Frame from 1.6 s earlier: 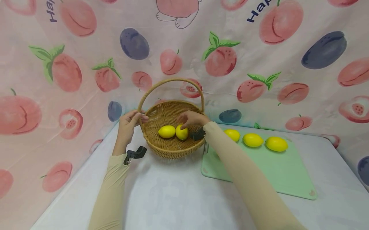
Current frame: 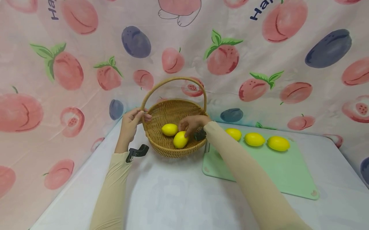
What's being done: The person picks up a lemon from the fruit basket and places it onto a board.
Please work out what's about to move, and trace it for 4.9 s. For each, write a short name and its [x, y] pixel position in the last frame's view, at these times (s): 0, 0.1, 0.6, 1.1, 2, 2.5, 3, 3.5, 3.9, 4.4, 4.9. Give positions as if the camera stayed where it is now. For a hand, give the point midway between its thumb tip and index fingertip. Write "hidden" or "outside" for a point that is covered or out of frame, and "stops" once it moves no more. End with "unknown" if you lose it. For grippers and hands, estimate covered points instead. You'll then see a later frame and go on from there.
yellow lemon: [180, 140] [181, 140] [181, 141] [181, 142] [181, 136] [178, 131] [179, 126] [192, 118] [205, 116] [224, 119] [243, 134]
right hand: [183, 134] [182, 135] [180, 136] [181, 139] [181, 135] [179, 129] [180, 124] [192, 116] [206, 113] [225, 118] [244, 133]

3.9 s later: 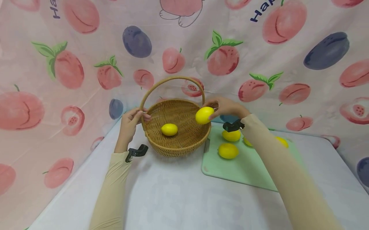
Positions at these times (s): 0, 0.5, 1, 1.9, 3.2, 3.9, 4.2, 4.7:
yellow lemon: [205, 116] [223, 119] [242, 134] [253, 152] stops
right hand: [206, 113] [225, 118] [243, 133] [254, 151] [253, 153] [255, 152] [259, 146] [260, 133]

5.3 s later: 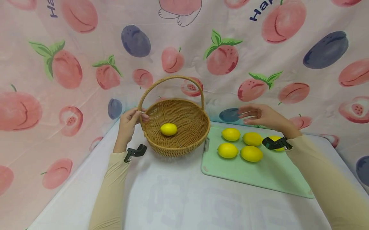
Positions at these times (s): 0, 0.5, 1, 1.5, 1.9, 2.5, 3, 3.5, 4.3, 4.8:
yellow lemon: [168, 130] [168, 130] [168, 130] [168, 130] [168, 130] [168, 130] [168, 130] [168, 130] [168, 131] [170, 139]
right hand: [242, 116] [218, 113] [196, 112] [180, 112] [172, 114] [168, 116] [165, 117] [168, 122] [170, 126] [173, 132]

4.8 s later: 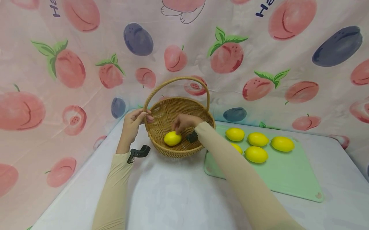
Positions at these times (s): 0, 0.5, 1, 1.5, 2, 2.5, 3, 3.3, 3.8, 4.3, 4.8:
yellow lemon: [172, 139] [174, 142] [174, 142] [174, 140] [173, 139] [171, 137] [173, 127] [177, 122] [183, 120] [195, 117] [208, 116]
right hand: [176, 132] [177, 139] [176, 141] [175, 138] [174, 137] [172, 135] [174, 126] [178, 121] [184, 118] [196, 116] [209, 114]

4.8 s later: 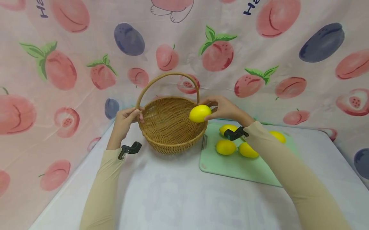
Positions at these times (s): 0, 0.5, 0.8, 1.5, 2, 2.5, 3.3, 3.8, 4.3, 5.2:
yellow lemon: [200, 114] [217, 116] [228, 121] [251, 132] [265, 138] [273, 146] [275, 153] stops
right hand: [202, 112] [219, 116] [230, 119] [253, 130] [269, 137] [276, 144] [278, 152] stops

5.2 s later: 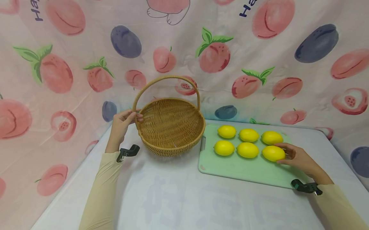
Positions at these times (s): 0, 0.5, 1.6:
left hand: [140, 111] [140, 111] [134, 98]
right hand: [275, 153] [276, 153] [279, 144]

